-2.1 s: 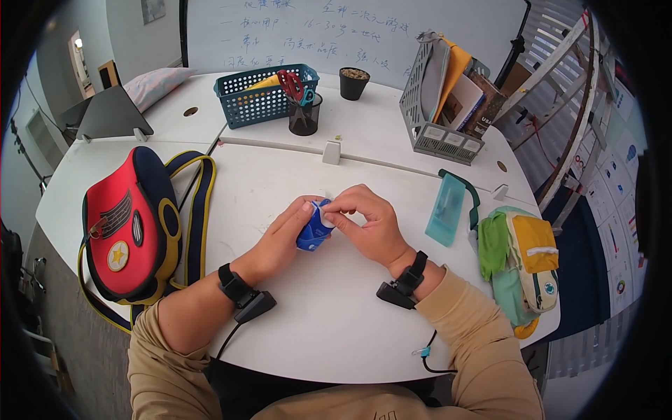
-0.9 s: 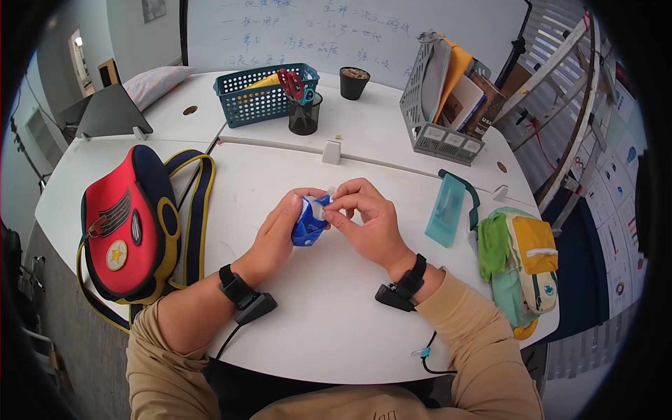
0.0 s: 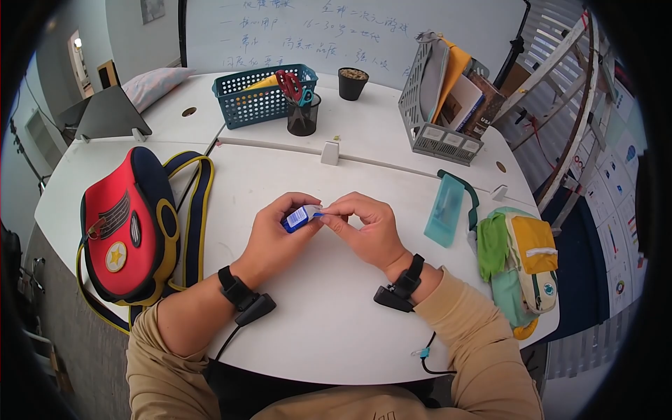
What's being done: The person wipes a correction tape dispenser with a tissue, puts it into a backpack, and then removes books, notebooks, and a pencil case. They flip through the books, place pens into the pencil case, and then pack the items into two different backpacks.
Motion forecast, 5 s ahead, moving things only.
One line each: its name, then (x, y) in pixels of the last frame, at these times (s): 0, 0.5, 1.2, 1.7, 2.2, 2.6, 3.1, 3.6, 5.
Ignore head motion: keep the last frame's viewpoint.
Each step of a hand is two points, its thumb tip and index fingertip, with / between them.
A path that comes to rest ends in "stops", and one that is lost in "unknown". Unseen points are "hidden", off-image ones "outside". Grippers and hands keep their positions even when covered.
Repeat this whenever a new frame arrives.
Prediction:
blue tissue pack: (302, 217) (302, 216) (308, 214) (312, 212) (314, 214) (318, 209) (309, 213) (314, 207) (310, 100)
left hand: (321, 220)/(317, 205) (316, 219)/(312, 205) (318, 220)/(317, 205) (315, 230)/(323, 203) (318, 213)/(325, 205) (319, 215)/(315, 203) (315, 217)/(303, 196) (315, 210)/(303, 195) (306, 213)/(299, 200)
right hand: (326, 221)/(327, 216) (330, 215)/(331, 210) (328, 217)/(330, 210) (325, 226)/(323, 217) (331, 215)/(336, 198) (331, 207)/(333, 203) (325, 215)/(326, 217) (329, 208)/(331, 216) (312, 96)/(318, 91)

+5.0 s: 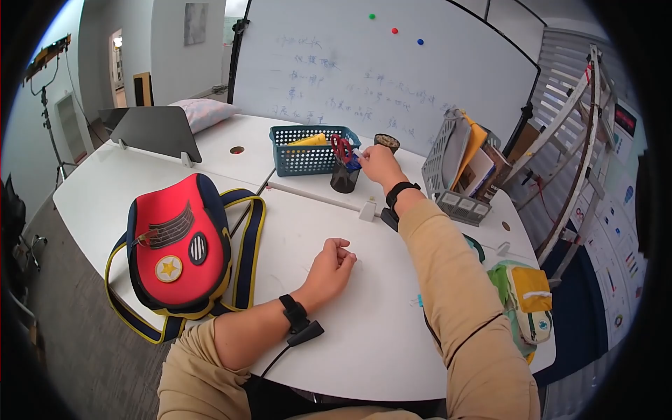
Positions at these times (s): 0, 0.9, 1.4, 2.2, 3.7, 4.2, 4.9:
translucent teal pencil case: hidden (463, 263) (433, 272) (365, 294) (195, 277) (184, 279) hidden
left hand: (353, 257)/(346, 247) (350, 262)/(347, 246) (351, 262)/(349, 248) (340, 248)/(337, 236) (158, 237)/(156, 228) (169, 262)/(163, 251) (127, 268)/(121, 245)
right hand: (359, 160)/(363, 156) (434, 283)/(464, 269) (420, 304)/(445, 277) (389, 310)/(381, 283) (197, 304)/(218, 261) (182, 279)/(184, 253) (211, 311)/(198, 293)

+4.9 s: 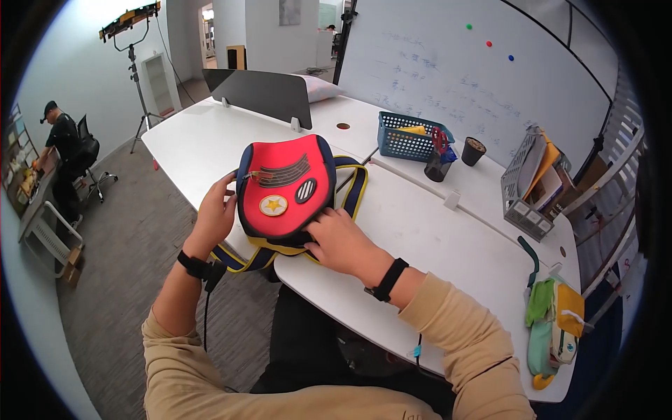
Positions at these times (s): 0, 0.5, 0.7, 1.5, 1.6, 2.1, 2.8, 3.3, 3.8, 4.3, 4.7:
left hand: (235, 197)/(236, 176) (247, 186)/(249, 182) (248, 192)/(250, 188) (246, 235)/(241, 232) (254, 240)/(248, 239) (292, 269)/(290, 268) (284, 258)/(286, 247) (273, 255)/(270, 253) (271, 258)/(267, 234) (287, 244)/(288, 233) (291, 247)/(289, 233)
right hand: (311, 246)/(304, 228) (315, 253)/(316, 238) (316, 255)/(316, 237) (315, 251)/(319, 239) (309, 254)/(316, 244) (288, 255)/(295, 274) (305, 267)/(313, 268) (352, 244)/(357, 248) (327, 250)/(334, 250) (338, 171)/(345, 176) (367, 199)/(375, 199)

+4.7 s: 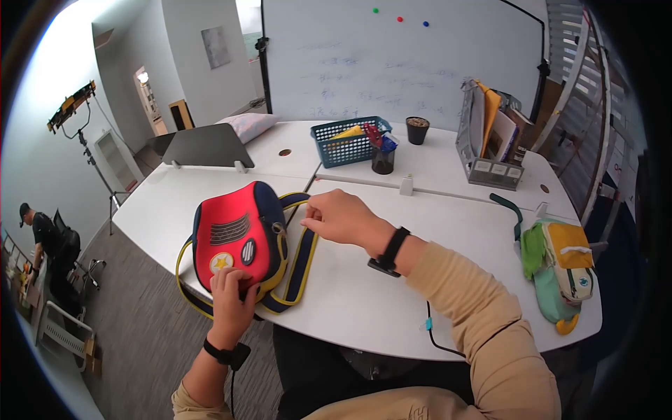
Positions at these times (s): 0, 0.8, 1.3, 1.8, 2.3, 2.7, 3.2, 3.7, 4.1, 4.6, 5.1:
red and navy backpack: (238, 238) (254, 235) stops
right hand: (304, 222)/(314, 219) (486, 197)/(485, 200) (462, 186)/(462, 188) (438, 192)/(440, 195) (424, 199)/(428, 202) (438, 193)/(439, 197) stops

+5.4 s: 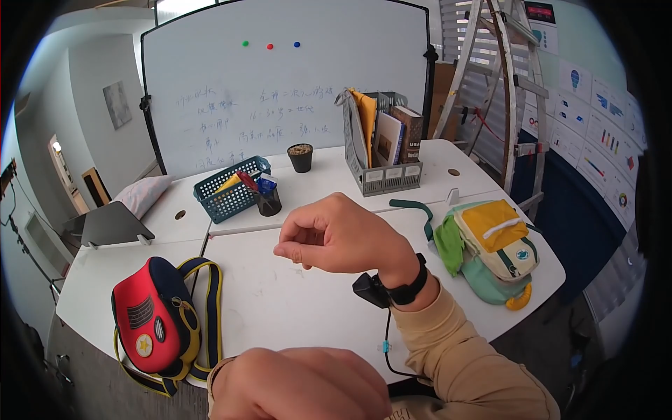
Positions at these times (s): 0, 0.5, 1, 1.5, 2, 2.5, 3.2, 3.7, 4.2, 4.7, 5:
gray fabric document pouch: (355, 128) (355, 128) (355, 128) (355, 128) (355, 128) (355, 128) (355, 128) (355, 128) (355, 128) (359, 128) (356, 111)
yellow fabric document pouch: (366, 120) (366, 120) (366, 120) (366, 120) (366, 120) (366, 120) (366, 120) (366, 120) (366, 120) (369, 109) (368, 81)
right hand: (281, 252)/(289, 253) (280, 252)/(291, 254) (281, 251)/(290, 252) (296, 222)/(300, 226) (303, 212)/(305, 217) (306, 218)/(307, 220) (309, 217)/(312, 220) (322, 182)/(325, 187) (356, 158)/(382, 148) (362, 123)/(369, 125) (370, 102)/(375, 111)

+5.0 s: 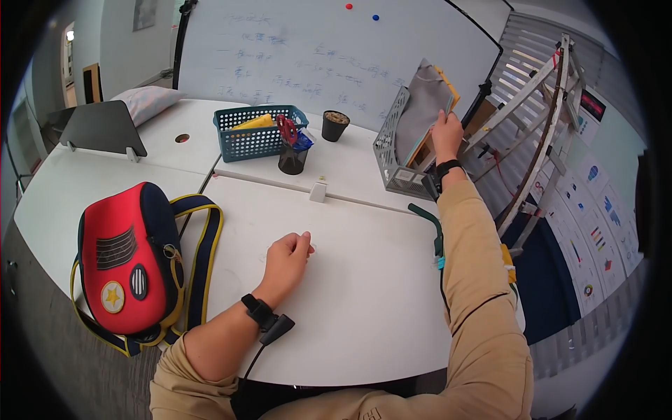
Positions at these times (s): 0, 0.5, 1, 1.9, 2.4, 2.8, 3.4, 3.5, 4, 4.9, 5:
gray fabric document pouch: (422, 111) (431, 130) (393, 282) (279, 274) (286, 278) stops
yellow fabric document pouch: (449, 92) (502, 129) (419, 195) (408, 267) (388, 279) stops
white book with blue spine: (436, 147) (436, 147) (436, 147) (436, 147) (436, 147) (429, 145) (457, 120) (466, 111) (361, 221) (281, 230) (280, 231)
thick brown book: (456, 151) (456, 151) (456, 151) (456, 151) (456, 151) (452, 141) (487, 116) (501, 113) (406, 171) (393, 229) (390, 234)
left hand: (307, 234)/(309, 253) (309, 227)/(298, 225) (314, 226)/(337, 239) (275, 235)/(247, 188) (301, 290)/(285, 231) (271, 229)/(264, 223) (273, 225)/(270, 223) (276, 224)/(272, 220) (309, 236)/(299, 219) (233, 204)/(228, 195) (238, 206)/(234, 196)
right hand: (440, 111)/(439, 120) (474, 126)/(471, 138) (458, 182)/(445, 191) (428, 218)/(428, 215) (421, 204)/(429, 195) (430, 148)/(460, 155) (471, 123)/(487, 133) (484, 119)/(498, 130) (410, 195)/(404, 200) (402, 186)/(408, 179) (369, 176)/(382, 160)

